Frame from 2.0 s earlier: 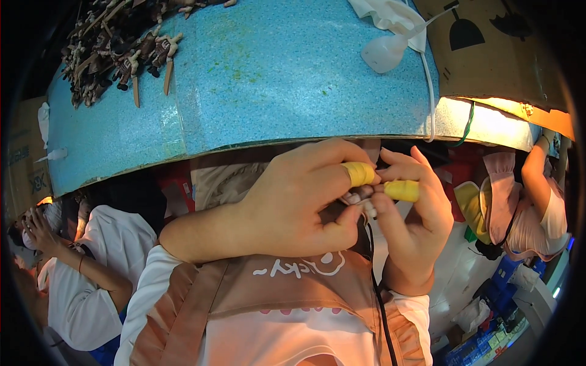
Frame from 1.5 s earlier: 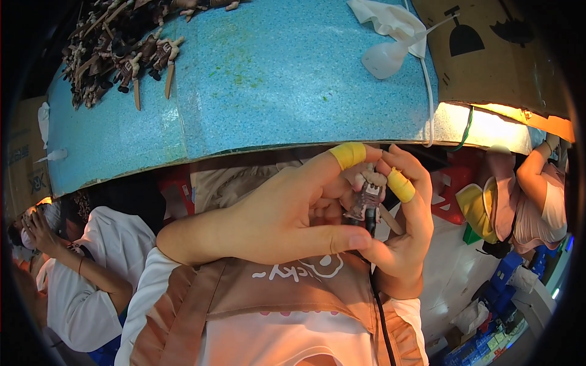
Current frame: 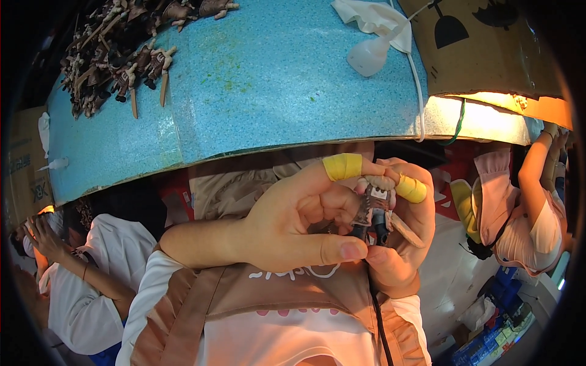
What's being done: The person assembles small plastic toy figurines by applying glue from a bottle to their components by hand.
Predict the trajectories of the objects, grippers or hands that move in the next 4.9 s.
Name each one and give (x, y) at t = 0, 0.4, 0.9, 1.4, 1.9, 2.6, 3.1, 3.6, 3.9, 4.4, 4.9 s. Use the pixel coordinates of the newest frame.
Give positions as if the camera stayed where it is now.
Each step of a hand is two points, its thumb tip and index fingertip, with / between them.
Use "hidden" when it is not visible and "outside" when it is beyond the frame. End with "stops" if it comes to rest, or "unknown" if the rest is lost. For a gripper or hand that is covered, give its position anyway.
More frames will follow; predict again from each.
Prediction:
brown toy warrior figurine with sword: (376, 208) (370, 209) (365, 213) (367, 207) (368, 201) (354, 211) (349, 208) (264, 114) hidden hidden hidden
brown toy warrior figurine with sword: (157, 63) (157, 63) (157, 63) (157, 63) (157, 63) (157, 63) (157, 63) (157, 63) (157, 63) (171, 73) hidden
left hand: (355, 256)/(374, 163) (351, 260)/(369, 173) (349, 264)/(362, 178) (348, 263)/(367, 166) (354, 251)/(369, 160) (345, 226)/(373, 143) (342, 219)/(372, 153) (263, 92)/(278, 70) unknown
right hand: (366, 256)/(392, 168) (364, 255)/(382, 171) (359, 262)/(377, 175) (358, 263)/(378, 158) (365, 259)/(384, 155) (348, 215)/(361, 187) (345, 214)/(358, 189) (362, 178)/(396, 130) (338, 113)/(349, 84) (325, 102)/(340, 73) (319, 104)/(336, 83)

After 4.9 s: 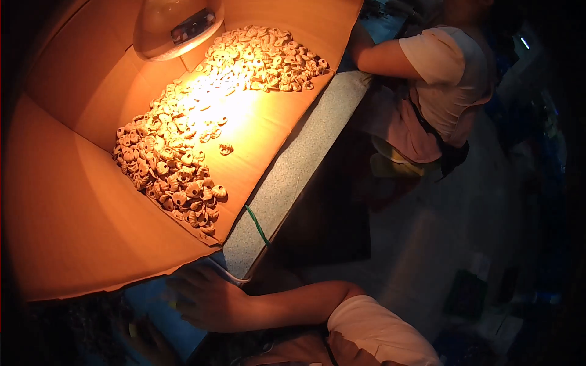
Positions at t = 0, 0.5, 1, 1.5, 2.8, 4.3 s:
right hand: (188, 316)/(181, 302) (185, 308)/(175, 292) (180, 306)/(173, 292) (190, 317)/(165, 294) (207, 133)/(209, 127) (248, 102)/(249, 94)

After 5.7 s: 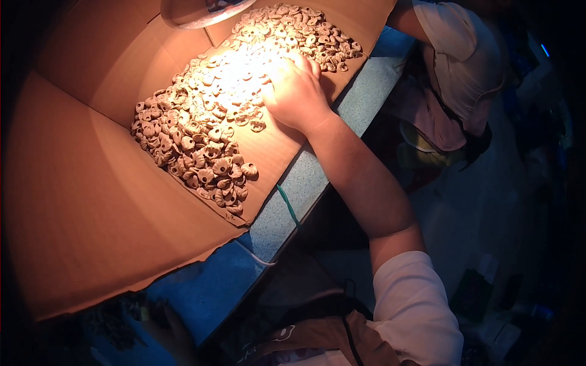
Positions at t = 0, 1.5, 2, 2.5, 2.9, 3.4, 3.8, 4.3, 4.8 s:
brown toy warrior figurine with sword: (157, 313) (171, 319) (178, 314) (197, 314) (200, 315) (192, 314) stops
left hand: (163, 309)/(145, 299) (185, 314)/(156, 304) (188, 311)/(168, 299) (206, 314)/(188, 301) (208, 313)/(189, 301) (198, 313)/(181, 299) stops
right hand: (267, 85)/(270, 77) (211, 299)/(189, 276) (202, 285)/(194, 264) (201, 286)/(193, 259) (201, 284)/(195, 261) (201, 284)/(195, 261) (196, 284)/(193, 263) stops

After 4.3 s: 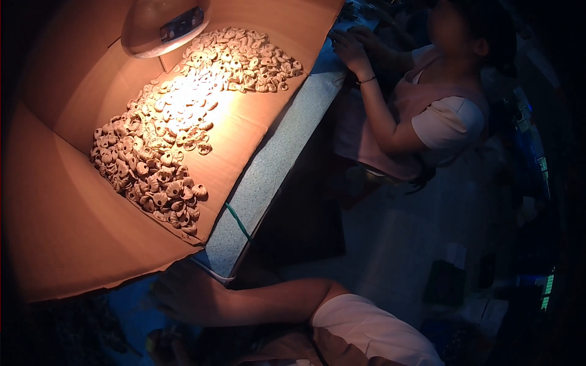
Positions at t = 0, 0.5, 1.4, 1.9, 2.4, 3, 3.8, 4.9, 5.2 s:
brown toy warrior figurine with sword: (165, 342) (166, 343) (167, 342) (167, 342) (167, 342) (157, 351) (167, 343) (181, 323) (192, 331)
translucent glue bottle with long nozzle: hidden hidden hidden hidden hidden hidden (211, 320) (269, 306) (271, 335)
left hand: (170, 340)/(154, 327) (173, 341)/(155, 328) (175, 339)/(157, 328) (174, 340)/(156, 329) (173, 341)/(153, 328) (157, 351)/(142, 337) (171, 345)/(158, 330) (191, 332)/(175, 314) (205, 337)/(186, 322)
right hand: (161, 307)/(161, 290) (163, 308)/(161, 289) (167, 310)/(161, 288) (167, 311)/(158, 287) (162, 308)/(152, 281) (162, 306)/(154, 288) (219, 331)/(200, 306) (272, 318)/(266, 285) (282, 352)/(270, 317)

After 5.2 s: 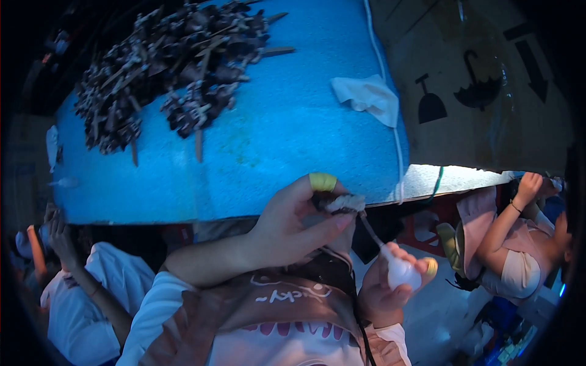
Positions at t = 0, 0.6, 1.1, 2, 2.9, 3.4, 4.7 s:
brown toy warrior figurine with sword: (339, 203) (350, 199) (350, 202) (350, 200) (347, 193) (351, 191) (289, 207)
translucent glue bottle with long nozzle: (402, 274) (388, 287) (382, 284) (391, 286) (395, 277) (395, 276) (361, 129)
left hand: (342, 220)/(348, 191) (349, 220)/(357, 190) (348, 221)/(355, 193) (347, 220)/(357, 191) (349, 216)/(355, 182) (352, 215)/(357, 179) (296, 227)/(281, 184)
right hand: (404, 294)/(412, 259) (380, 309)/(396, 296) (379, 311)/(388, 296) (390, 309)/(397, 296) (397, 298)/(406, 283) (399, 299)/(403, 283) (403, 162)/(426, 157)

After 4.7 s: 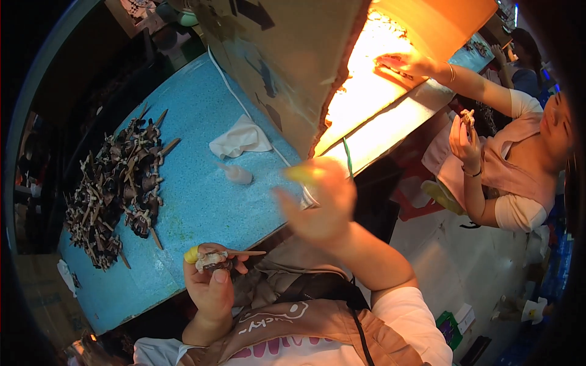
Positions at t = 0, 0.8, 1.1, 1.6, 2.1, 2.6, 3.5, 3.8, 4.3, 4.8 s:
brown toy warrior figurine with sword: (214, 261) (258, 258) (296, 264) (296, 269) (308, 269) (293, 276) (294, 270) (298, 265) (301, 274) (299, 283)
small beige plastic collar piece: hidden hidden (316, 257) (313, 265) (311, 271) (299, 281) (302, 267) (304, 256) (302, 258) (299, 267)
left hand: (220, 273)/(206, 248) (260, 273)/(254, 244) (297, 278)/(297, 252) (301, 281)/(297, 256) (302, 276)/(300, 252) (289, 292)/(293, 262) (295, 280)/(292, 256) (299, 284)/(296, 242) (306, 308)/(297, 244) (305, 319)/(294, 260)
right hand: (282, 183)/(292, 168) (377, 146)/(370, 140) (308, 279)/(322, 247) (307, 277)/(323, 264) (313, 274)/(319, 271) (308, 281)/(311, 270) (309, 277)/(312, 258) (304, 293)/(305, 243) (312, 327)/(304, 247) (305, 321)/(302, 258)

